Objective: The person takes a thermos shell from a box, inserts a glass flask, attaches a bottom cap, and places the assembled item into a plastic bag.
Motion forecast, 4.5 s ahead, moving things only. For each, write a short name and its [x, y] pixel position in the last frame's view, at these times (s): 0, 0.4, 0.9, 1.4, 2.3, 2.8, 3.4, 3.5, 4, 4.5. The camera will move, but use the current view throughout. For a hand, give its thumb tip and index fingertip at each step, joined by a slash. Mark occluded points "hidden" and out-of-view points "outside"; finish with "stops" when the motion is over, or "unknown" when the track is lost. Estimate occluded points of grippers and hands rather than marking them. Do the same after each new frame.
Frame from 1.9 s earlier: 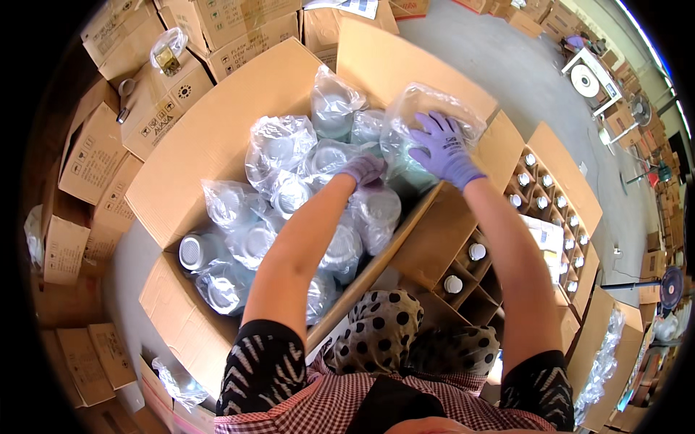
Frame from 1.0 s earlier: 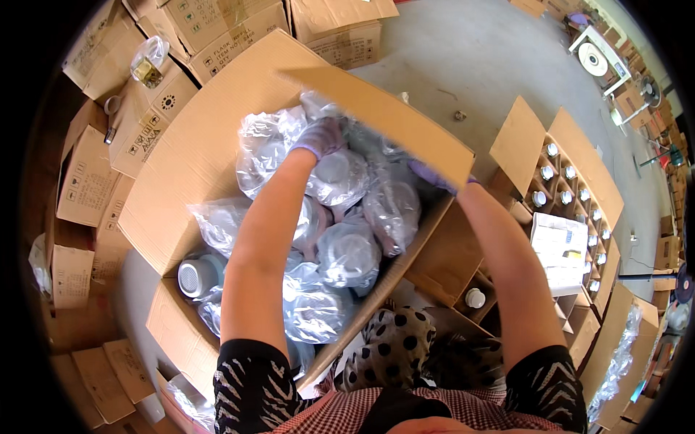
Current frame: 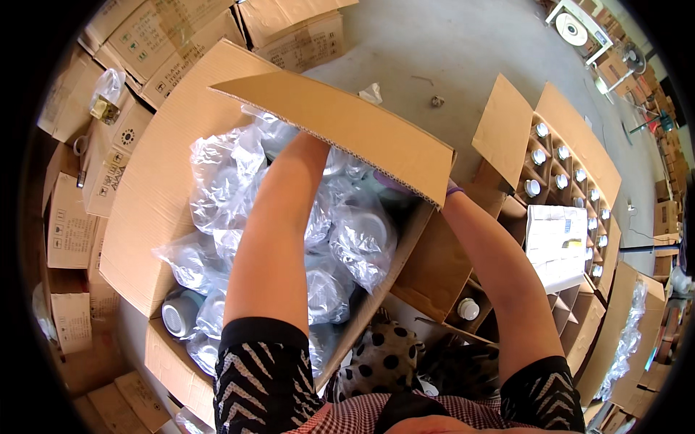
mint green thermos shell: [318, 151] [318, 151] [318, 151] [342, 170] [335, 153] [339, 132] [202, 142] [152, 177] [195, 273] outside
clear plastic bag: hidden hidden hidden hidden [324, 158] [329, 141] [189, 166] [162, 193] [163, 213] [511, 390]
grey bottom cap: hidden hidden hidden hidden hidden hidden [329, 12] [203, 10] [282, 383] [521, 76]
bagged green thermos shell: [391, 190] [397, 179] [394, 184] [393, 191] [389, 166] [393, 167] [412, 159] stops
large cardboard box flap: [347, 125] [356, 105] [350, 123] [344, 127] [341, 76] [358, 79] [428, 56] [405, 46] [409, 59] [412, 72]
left hand: [342, 119]/[335, 114] [364, 146]/[365, 138] [361, 176]/[365, 165] [344, 129]/[341, 121] [335, 95]/[330, 85] [330, 83]/[321, 78] [99, 220]/[80, 165] [94, 300]/[68, 254] [203, 332]/[215, 310] [390, 320]/[407, 290]
right hand: [385, 175]/[386, 155] [382, 162]/[384, 144] [390, 174]/[389, 155] [386, 177]/[385, 155] [371, 169]/[369, 144] [371, 171]/[371, 146] [461, 102]/[466, 81] [449, 110]/[459, 87] [435, 129]/[432, 137] [516, 409]/[580, 358]

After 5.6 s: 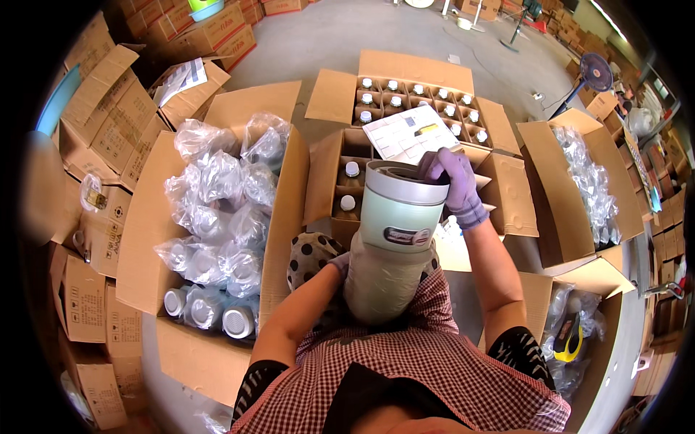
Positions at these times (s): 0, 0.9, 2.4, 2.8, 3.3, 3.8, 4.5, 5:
mint green thermos shell: [391, 244] [363, 240] [362, 208] stops
clear plastic bag: [380, 291] [366, 289] [357, 292] stops
grey bottom cap: [407, 179] [356, 178] [370, 138] [383, 143] [378, 140] [371, 145] [434, 152] [465, 166]
black and red brand sticker: [407, 237] [363, 236] [369, 218] [369, 218] [369, 218] [369, 218] [369, 218] [360, 202]
left hand: [368, 237]/[383, 241] [367, 199]/[375, 194] [356, 146]/[359, 139] [373, 176]/[380, 157] [387, 155]/[386, 138] [378, 165]/[371, 139] [341, 165]/[336, 141] [312, 154]/[319, 171]
right hand: [434, 151]/[430, 179] [379, 130]/[372, 124] [365, 148]/[371, 132] [384, 147]/[371, 135] [365, 155]/[367, 137] [369, 159]/[377, 142] [423, 156]/[432, 140] [451, 151]/[453, 153]

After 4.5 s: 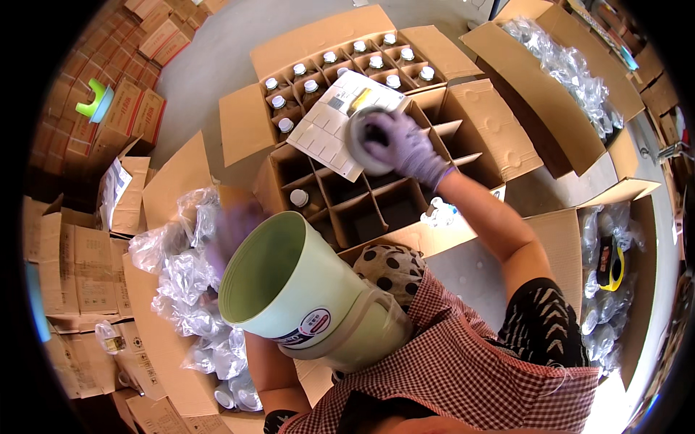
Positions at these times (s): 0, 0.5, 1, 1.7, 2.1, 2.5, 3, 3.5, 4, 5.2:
mint green thermos shell: [304, 293] [309, 284] [300, 271] [328, 292] [327, 322] [315, 340] [298, 333] [298, 332] [302, 330] [315, 324]
clear plastic bag: [369, 331] [364, 333] [359, 333] [364, 335] [353, 359] [341, 367] [340, 356] [337, 351] [345, 341] [357, 332]
grey bottom cap: [375, 140] [424, 122] [430, 122] stops
yellow utility knife: [359, 99] [359, 99] [362, 95] hidden hidden hidden hidden [472, 163] hidden [304, 309]
black and red brand sticker: [304, 329] [302, 299] [284, 266] [312, 289] [375, 349] [421, 209] [420, 206] [429, 208] stops
left hand: [274, 224]/[252, 201] [231, 249]/[250, 260] [227, 233]/[252, 241] [237, 230]/[260, 237] [225, 270]/[239, 267] [254, 306]/[217, 284] [236, 319]/[214, 288] [250, 319]/[222, 286] [268, 273]/[258, 253] [269, 243]/[275, 227]
right hand: [367, 144]/[368, 119] [400, 110]/[405, 110] [369, 97]/[363, 96] [354, 255]/[352, 245] [379, 332]/[404, 314] [424, 201]/[440, 196] [428, 189]/[445, 176] [438, 190]/[445, 172] [436, 144]/[440, 149] [306, 308]/[308, 272]

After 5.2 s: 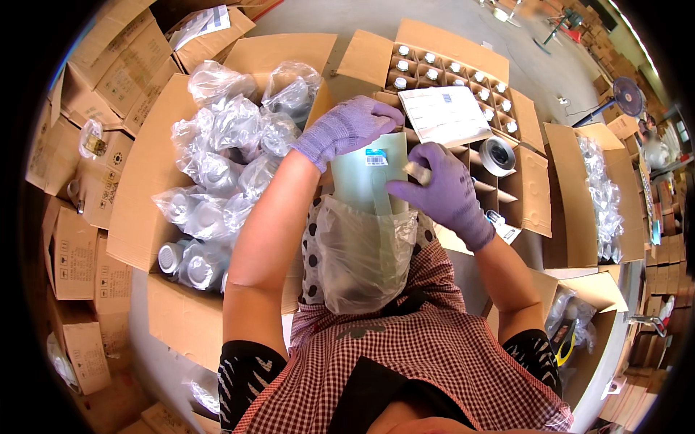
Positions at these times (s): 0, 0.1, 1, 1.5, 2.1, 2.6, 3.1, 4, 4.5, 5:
mint green thermos shell: [369, 212] [367, 212] [366, 208] [391, 209] [391, 189] [382, 168] [375, 160] [385, 171] [403, 188] [413, 218]
clear plastic bag: [366, 258] [366, 259] [365, 258] [393, 256] [396, 245] [393, 222] [380, 213] [381, 232] [389, 245] [396, 274]
silvered glass flask: [384, 137] [384, 137] [384, 137] [384, 137] [384, 137] [384, 137] [376, 143] [381, 58] [407, 124] [424, 164]
yellow utility knife: [417, 171] [400, 162] [481, 180] hidden hidden [509, 155] [509, 155] [509, 155] [509, 155] hidden
blue barcode sticker: [377, 157] [379, 158] [465, 186] [479, 226] hidden hidden hidden hidden hidden hidden
left hand: [396, 125]/[398, 123] [397, 125]/[399, 121] [370, 121]/[375, 115] [362, 120]/[368, 113] [329, 134]/[329, 120] [314, 136]/[313, 117] [328, 145]/[332, 117] [345, 63]/[391, 70] [347, 97]/[389, 90] [379, 128]/[407, 113]
right hand: [394, 183]/[411, 162] [385, 173]/[405, 156] [466, 191]/[469, 201] [469, 231]/[478, 229] [490, 153]/[497, 154] [469, 136]/[473, 130] [368, 153]/[375, 139] [396, 75]/[395, 52] [425, 114]/[415, 103] [450, 174]/[427, 148]

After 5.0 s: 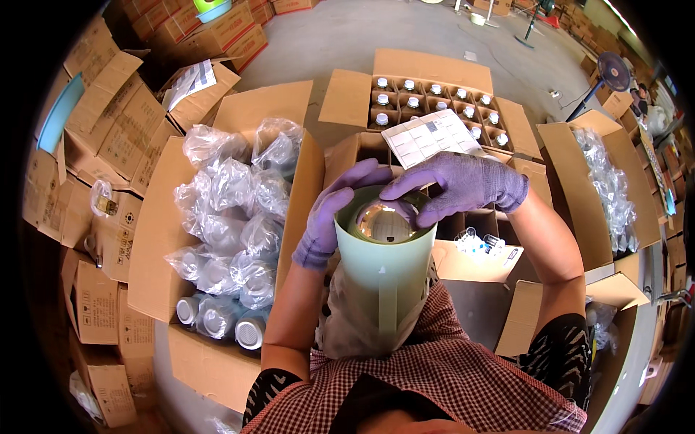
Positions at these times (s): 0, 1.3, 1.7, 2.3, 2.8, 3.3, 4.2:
mint green thermos shell: [384, 271] [395, 234] [397, 235] [394, 246] [394, 246] [394, 246] [385, 260]
clear plastic bag: [371, 325] [392, 288] [395, 285] [387, 300] [387, 300] [387, 300] [376, 317]
grey bottom cap: [491, 171] [491, 171] [491, 171] [489, 166] [398, 117] [391, 124] [444, 139]
silvered glass flask: [386, 220] [387, 198] [388, 200] [394, 200] [394, 200] [394, 200] [383, 203]
left hand: [343, 188]/[374, 163] [347, 183]/[370, 188] [348, 182]/[371, 190] [353, 157]/[368, 147] [373, 119]/[386, 112] [380, 122]/[379, 109] [347, 200]/[369, 177]
right hand: [416, 222]/[391, 200] [483, 167]/[483, 158] [449, 161]/[453, 152] [491, 185]/[492, 174] [413, 140]/[413, 116] [389, 127]/[396, 107] [443, 161]/[450, 133]

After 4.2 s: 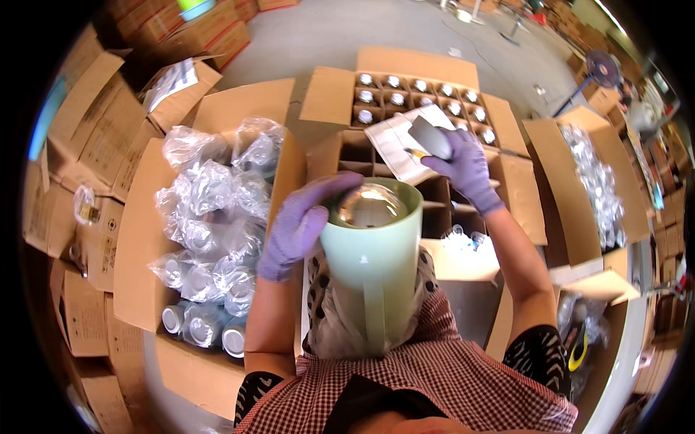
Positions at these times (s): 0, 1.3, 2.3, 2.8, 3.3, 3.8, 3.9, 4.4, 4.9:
mint green thermos shell: [371, 266] [372, 275] [376, 286] [375, 289] [372, 273] [372, 273] [373, 270] [366, 273] [371, 277]
clear plastic bag: [364, 325] [354, 341] [359, 345] [364, 349] [367, 337] [367, 337] [367, 336] [368, 335] [369, 340]
grey bottom cap: [430, 138] [369, 202] [371, 211] [376, 210] [367, 193] [370, 190] [373, 188] [351, 194] [366, 200]
left hand: [329, 207]/[353, 180] [319, 180]/[317, 150] [317, 204]/[338, 164] [348, 222]/[329, 186] [317, 185]/[326, 162] [320, 191]/[327, 169] [341, 198]/[347, 179] [331, 155]/[357, 154] [305, 179]/[329, 193]
right hand: [430, 160]/[437, 131] [422, 226]/[397, 190] [411, 249]/[388, 214] [441, 202]/[411, 205] [437, 148]/[389, 151] [416, 176]/[389, 157] [438, 159]/[398, 149] [396, 214]/[385, 169] [398, 186]/[380, 164]

